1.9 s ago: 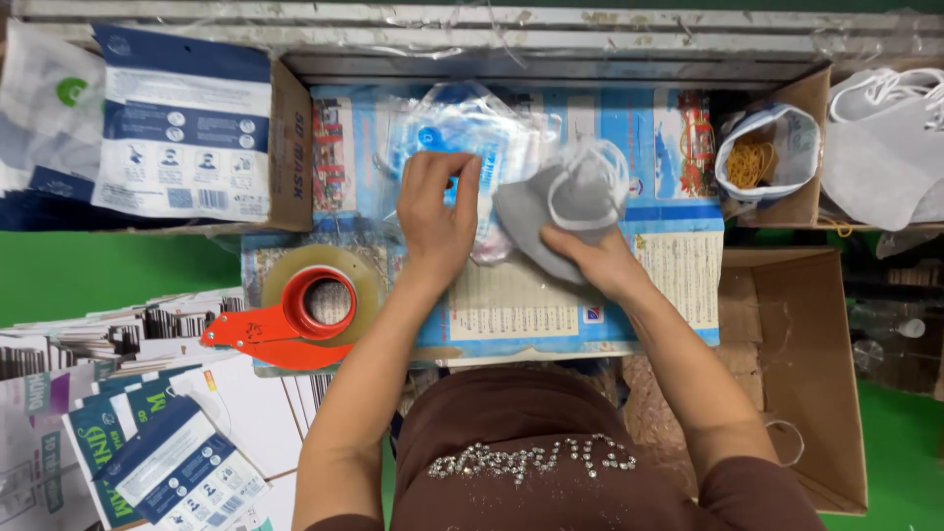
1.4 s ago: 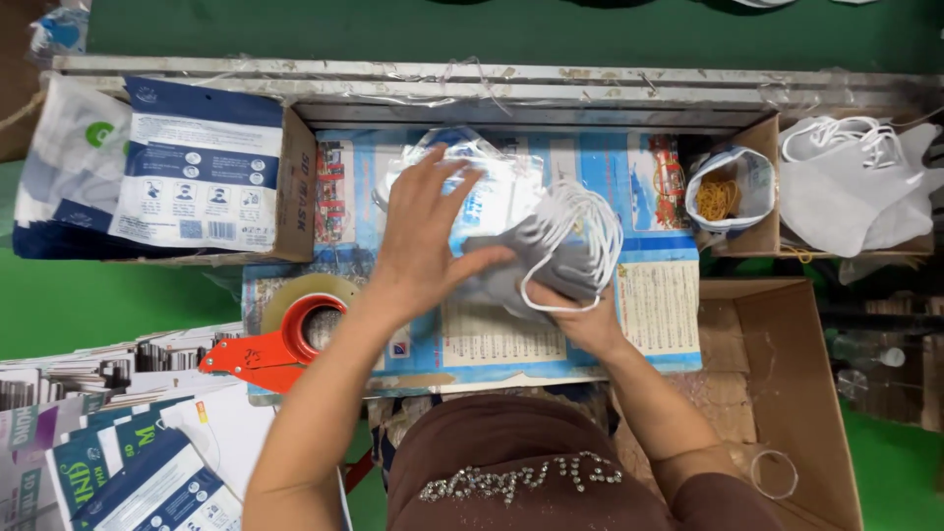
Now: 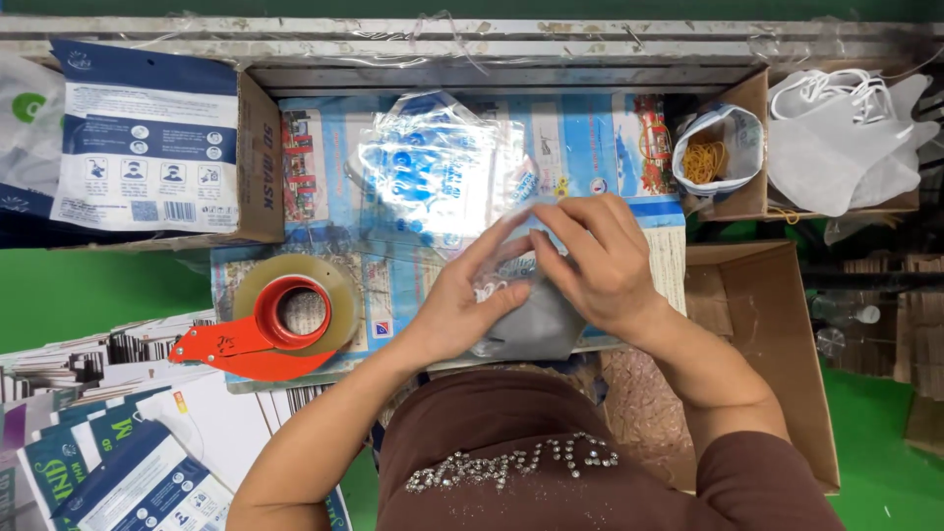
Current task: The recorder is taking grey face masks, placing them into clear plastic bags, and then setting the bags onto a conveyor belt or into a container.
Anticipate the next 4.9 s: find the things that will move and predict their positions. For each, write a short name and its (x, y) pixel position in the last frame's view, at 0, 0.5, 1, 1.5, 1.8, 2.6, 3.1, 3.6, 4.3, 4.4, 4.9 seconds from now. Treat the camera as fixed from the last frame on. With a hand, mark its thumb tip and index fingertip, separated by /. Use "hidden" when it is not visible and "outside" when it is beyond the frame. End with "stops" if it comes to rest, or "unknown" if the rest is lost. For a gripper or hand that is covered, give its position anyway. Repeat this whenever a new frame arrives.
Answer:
stack of grey face masks: (531, 313) (548, 309) (595, 332) (557, 391) (535, 380) hidden hidden hidden hidden hidden hidden
stack of grey face masks: hidden hidden hidden hidden hidden outside (413, 43) (485, 316) (493, 349) (496, 359) (499, 364)
clear plastic bag: (527, 292) (549, 291) (593, 313) (558, 384) (535, 373) hidden hidden hidden hidden hidden hidden
left hand: (531, 292)/(522, 211) (533, 288)/(542, 232) (574, 275)/(597, 262) (494, 335)/(509, 345) (480, 361)/(476, 353) (270, 179)/(260, 137) (375, 218)/(311, 141) (476, 334)/(478, 282) (491, 359)/(496, 311) (493, 349)/(497, 303) (492, 357)/(512, 320)
right hand: (537, 237)/(541, 208) (696, 232)/(708, 206) (684, 335)/(684, 310) (623, 346)/(613, 339) (594, 352)/(587, 335) outside (477, 85)/(459, 35) (513, 339)/(511, 282) (500, 343)/(498, 297) (512, 326)/(511, 299) (511, 330)/(506, 278)

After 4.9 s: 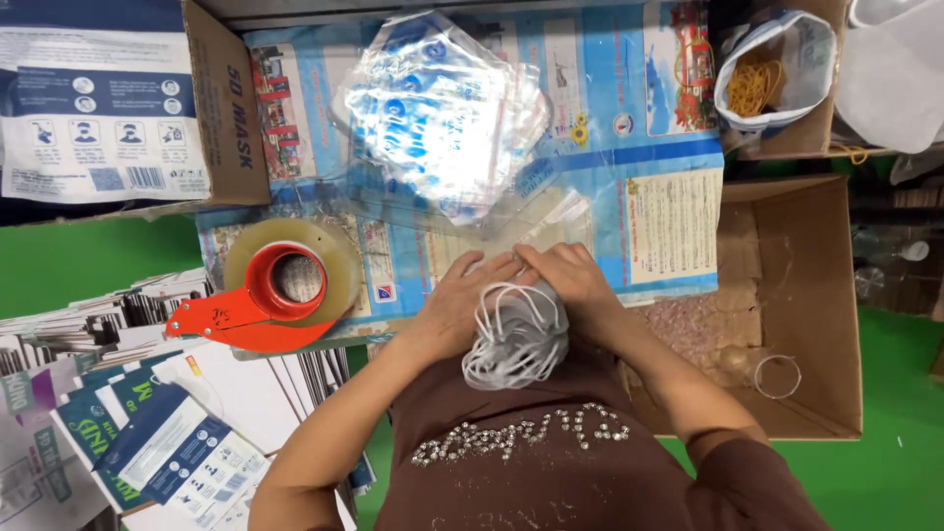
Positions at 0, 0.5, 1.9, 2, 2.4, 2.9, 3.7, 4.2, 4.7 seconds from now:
stack of grey face masks: (516, 333) (665, 151) (557, 157) (556, 166) (538, 285) (512, 282) (523, 273) (519, 324) (527, 315)
clear plastic bag: hidden (436, 115) (461, 168) (451, 166) (498, 284) (521, 274) (522, 248) (517, 294) (526, 294)
left hand: (508, 325)/(530, 287) (476, 166)/(465, 141) (472, 204)/(470, 183) (451, 201)/(434, 156) (544, 302)/(545, 251) (535, 306)/(525, 251) (491, 264)/(503, 250) (507, 282)/(500, 207) (500, 281)/(494, 205)
right hand: (528, 298)/(522, 243) (618, 181)/(613, 156) (526, 189)/(533, 158) (531, 209)/(544, 174) (515, 283)/(506, 232) (537, 282)/(532, 260) (582, 246)/(625, 173) (525, 234)/(520, 209) (639, 181)/(665, 153)

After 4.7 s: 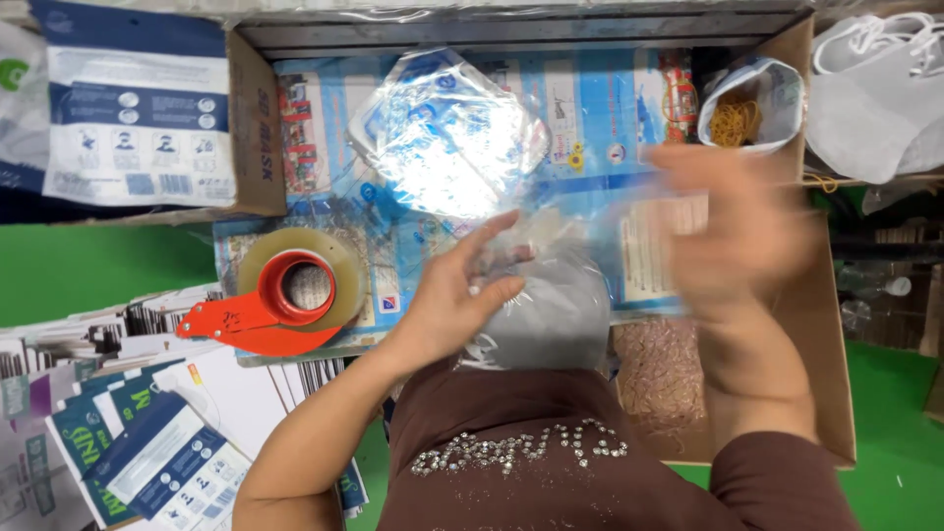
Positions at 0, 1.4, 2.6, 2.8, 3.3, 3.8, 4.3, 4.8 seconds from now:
stack of grey face masks: (541, 317) (558, 285) hidden hidden hidden hidden hidden hidden
stack of grey face masks: hidden hidden (452, 192) (511, 256) (557, 287) (538, 329) (559, 353) (580, 141)
clear plastic bag: (541, 298) (556, 282) hidden hidden hidden hidden hidden hidden
left hand: (518, 284)/(514, 215) (479, 281)/(486, 273) (465, 211)/(459, 173) (499, 282)/(502, 239) (431, 259)/(521, 273) (535, 332)/(540, 297) (537, 335)/(558, 318) (468, 156)/(461, 144)
right hand: (652, 195)/(675, 171) (612, 213)/(620, 183) (519, 220)/(498, 163) (565, 305)/(570, 227) (564, 350)/(562, 287) (548, 312)/(551, 265) (554, 305)/(545, 258) (542, 169)/(545, 148)

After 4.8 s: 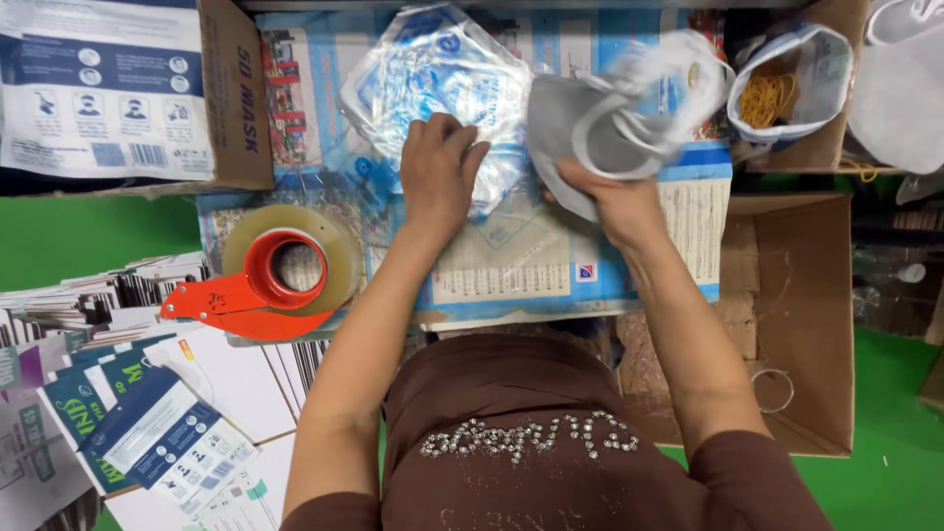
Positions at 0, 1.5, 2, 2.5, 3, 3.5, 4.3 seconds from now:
stack of grey face masks: (605, 133) (578, 190) (588, 262) (539, 355) (537, 303) (537, 271) (526, 318)
clear plastic bag: (450, 118) (485, 191) (508, 284) (528, 355) (539, 293) (536, 260) (522, 294)
left hand: (483, 147)/(476, 134) (493, 212)/(481, 172) (513, 295)/(509, 248) (556, 380)/(560, 334) (545, 327)/(544, 211) (522, 255)/(524, 260) (521, 290)/(512, 202)
right hand: (563, 162)/(566, 139) (540, 214)/(549, 190) (575, 291)/(567, 248) (558, 301)/(555, 251) (562, 292)/(561, 267) (568, 227)/(576, 218) (525, 222)/(524, 189)

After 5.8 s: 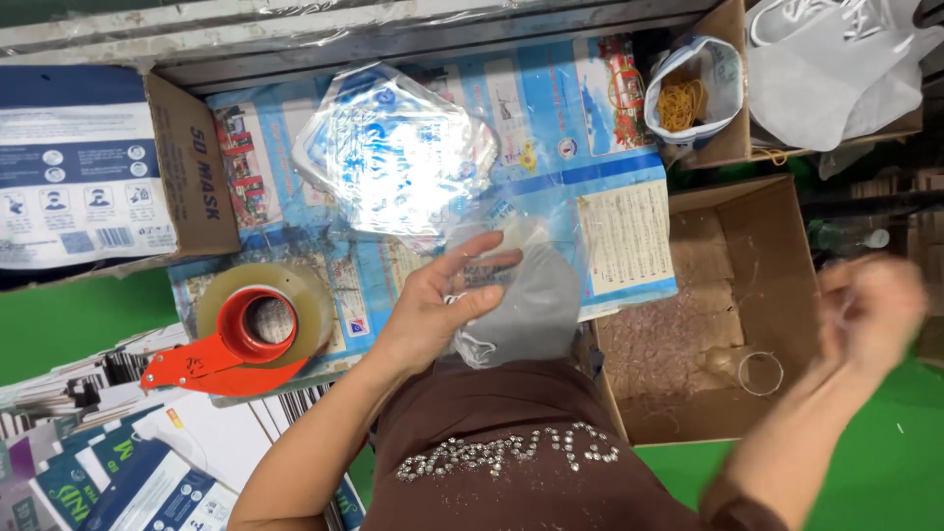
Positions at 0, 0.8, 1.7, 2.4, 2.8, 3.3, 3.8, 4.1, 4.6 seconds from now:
stack of grey face masks: (519, 307) (554, 366) hidden hidden hidden hidden hidden hidden hidden
stack of grey face masks: hidden hidden outside outside (470, 127) (578, 260) (587, 241) (569, 276) (568, 265)
clear plastic bag: (513, 289) (554, 363) hidden hidden hidden hidden hidden hidden hidden
left hand: (497, 294)/(499, 238) (464, 327)/(478, 338) (240, 225)/(232, 196) (364, 255)/(368, 240) (482, 155)/(475, 117) (559, 273)/(555, 186) (566, 299)/(565, 254) (556, 308)/(564, 255) (548, 296)/(554, 269)
right hand: (843, 261)/(841, 274) (618, 303)/(615, 306) outside outside (526, 140)/(510, 88) (578, 269)/(587, 239) (578, 290)/(594, 242) (571, 294)/(592, 235) (581, 273)/(587, 242)

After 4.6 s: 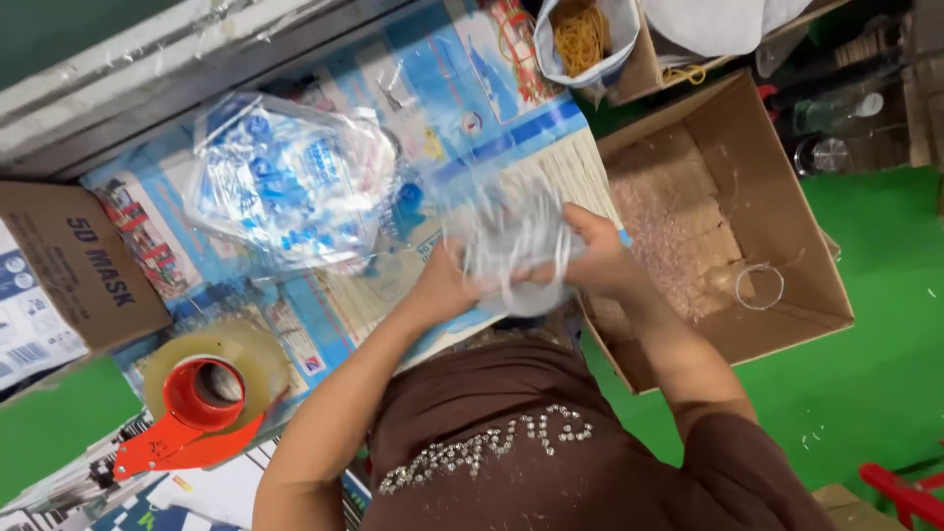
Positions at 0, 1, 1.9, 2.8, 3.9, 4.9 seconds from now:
stack of grey face masks: (516, 248) (532, 309) (546, 256) (575, 257) (472, 332) (458, 357)
clear plastic bag: (431, 251) (431, 251) (439, 242) (471, 259) (487, 317) (484, 315)
left hand: (508, 282)/(509, 251) (516, 291)/(525, 254) (441, 279)/(435, 281) (505, 326)/(494, 303) (475, 318)/(470, 294) (433, 325)/(434, 321)
right hand: (537, 249)/(538, 213) (545, 267)/(537, 244) (529, 290)/(531, 247) (539, 292)/(551, 253) (517, 292)/(512, 285) (528, 235)/(526, 224)

